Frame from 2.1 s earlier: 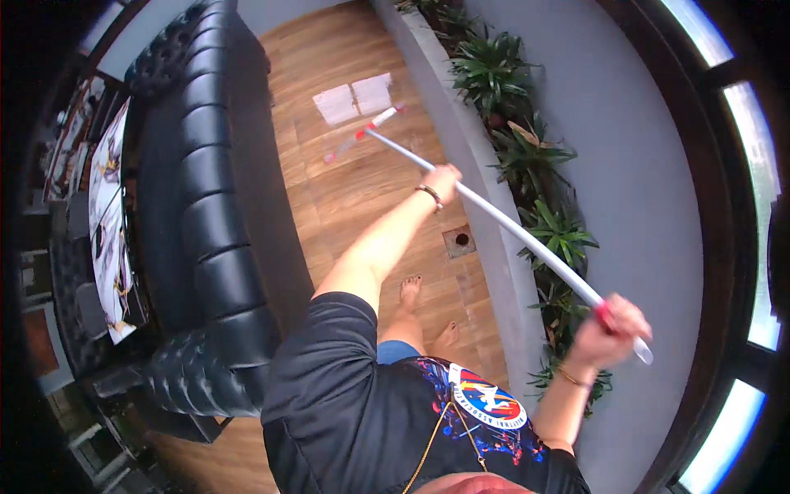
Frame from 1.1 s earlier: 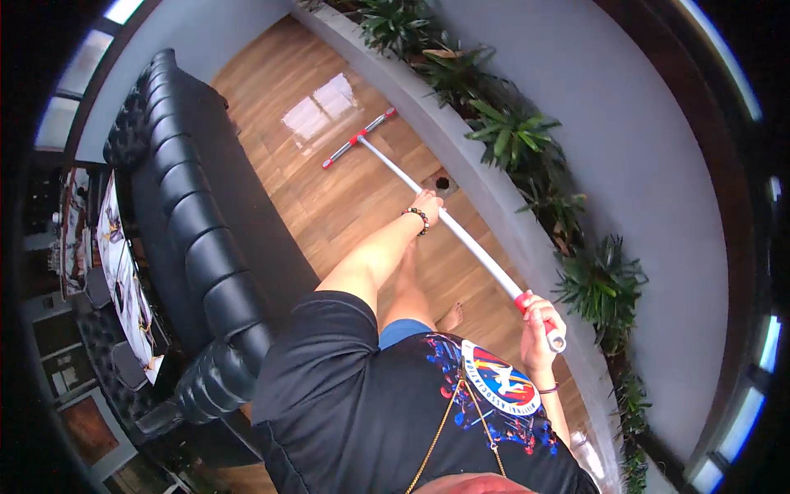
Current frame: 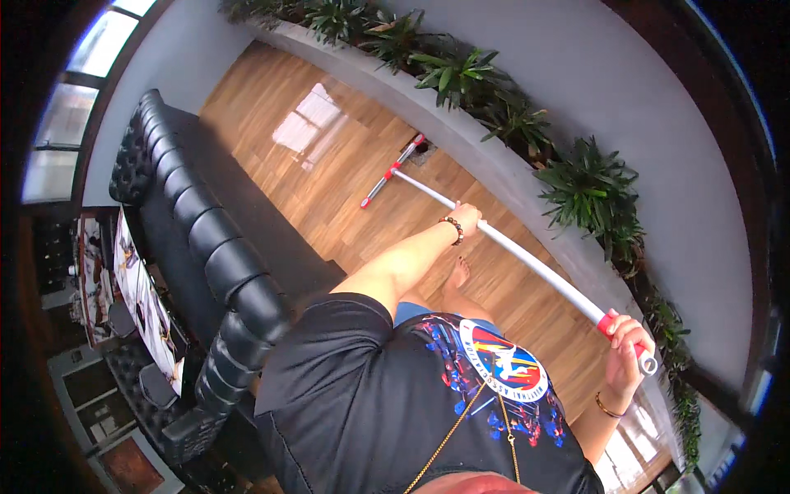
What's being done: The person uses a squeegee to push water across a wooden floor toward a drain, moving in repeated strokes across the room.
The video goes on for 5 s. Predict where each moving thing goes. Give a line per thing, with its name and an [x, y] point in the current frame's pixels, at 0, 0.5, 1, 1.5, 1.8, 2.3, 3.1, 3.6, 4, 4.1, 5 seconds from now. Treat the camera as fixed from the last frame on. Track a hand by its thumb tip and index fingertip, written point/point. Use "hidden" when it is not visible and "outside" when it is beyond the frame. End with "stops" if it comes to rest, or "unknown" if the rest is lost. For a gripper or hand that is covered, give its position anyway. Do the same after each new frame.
long-handled red and white floor squeegee: [484, 227] [458, 343] [432, 328] [439, 355] [438, 351] [459, 362] [448, 317] [475, 412] [497, 364] [496, 375] [453, 367]
left hand: [484, 224]/[474, 225] [493, 372]/[485, 365] [453, 312]/[451, 307] [459, 335]/[454, 327] [453, 324]/[453, 322] [468, 349]/[472, 346] [454, 280]/[449, 277] [481, 392]/[479, 388] [507, 331]/[506, 328] [508, 343]/[504, 338] [452, 305]/[447, 300]
right hand: [627, 343]/[622, 349] outside outside outside outside outside [444, 453]/[440, 453] outside outside/[461, 493] outside [480, 475]/[474, 475]

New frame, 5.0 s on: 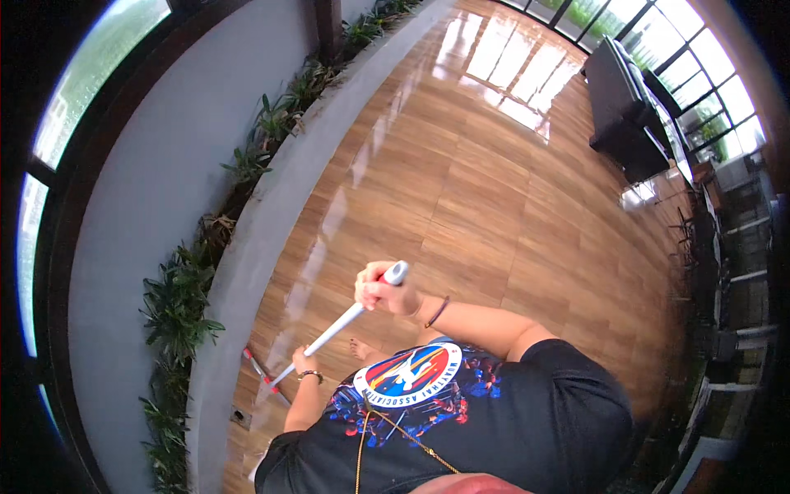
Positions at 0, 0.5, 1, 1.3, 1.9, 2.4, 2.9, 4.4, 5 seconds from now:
long-handled red and white floor squeegee: [317, 345] [347, 348] [271, 410] [253, 439] [232, 472] [177, 444] [200, 491] outside outside
left hand: [308, 345]/[306, 350] [355, 319]/[358, 326] [281, 377]/[286, 380] [265, 409]/[267, 407] [245, 437]/[253, 438] [196, 419]/[197, 416] [220, 475]/[218, 481] [184, 472]/[180, 470] outside
right hand: [366, 288]/[378, 292] [523, 276]/[500, 264] [267, 389]/[291, 383] [228, 435]/[243, 428] [121, 436]/[124, 430] [82, 403]/[84, 397] [137, 455]/[138, 455] [128, 474]/[130, 472] outside

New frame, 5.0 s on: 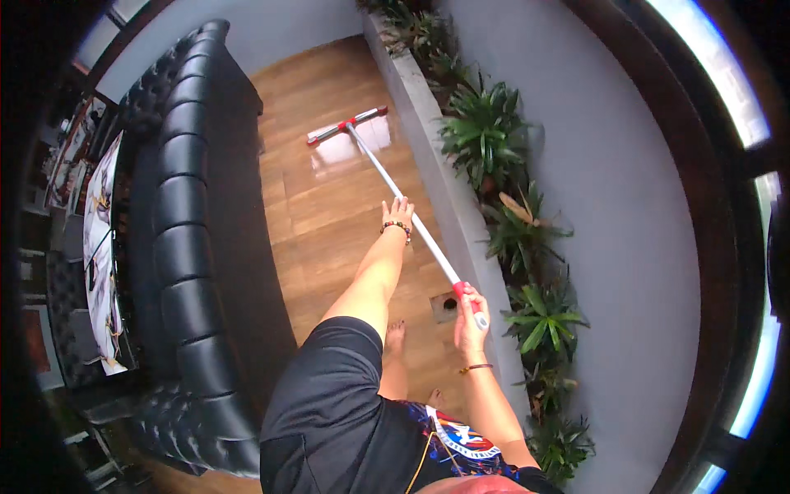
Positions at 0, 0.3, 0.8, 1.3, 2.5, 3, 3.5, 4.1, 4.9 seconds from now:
long-handled red and white floor squeegee: [413, 219] [448, 298] [497, 439] [522, 479] [437, 493] [480, 415] [438, 449] [555, 462] outside
left hand: [407, 217]/[412, 204] [461, 332]/[466, 313] [496, 446]/[506, 435] [512, 455]/[515, 448] [434, 442]/[420, 437] [485, 424]/[464, 415] [447, 457]/[430, 446] [545, 405]/[538, 396] outside
right hand: [463, 298]/[468, 299] [523, 426]/[525, 426] outside outside outside unknown

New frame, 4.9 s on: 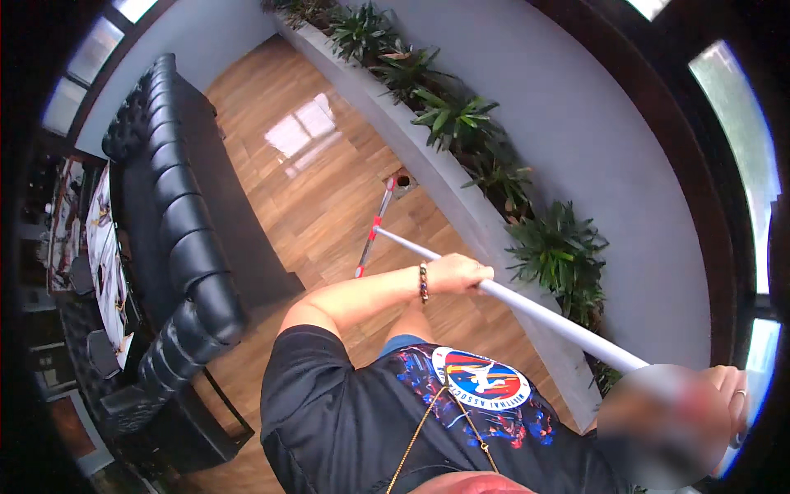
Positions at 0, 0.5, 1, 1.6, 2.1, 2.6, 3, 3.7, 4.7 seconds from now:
long-handled red and white floor squeegee: [490, 287] [539, 422] [517, 373] [464, 327] [468, 330] [500, 417] outside [500, 395] [462, 341]
left hand: [479, 292]/[484, 282] [518, 407]/[522, 401] [497, 351]/[499, 348] [453, 302]/[455, 301] [453, 301]/[456, 299] [476, 369]/[480, 369] [498, 486]/[502, 483] [486, 364]/[485, 362] [420, 342]/[415, 330]
right hand: [708, 468]/[712, 451] outside [607, 492]/[598, 490] [552, 456]/[544, 455] [541, 437]/[535, 441] outside outside outside [554, 373]/[557, 370]

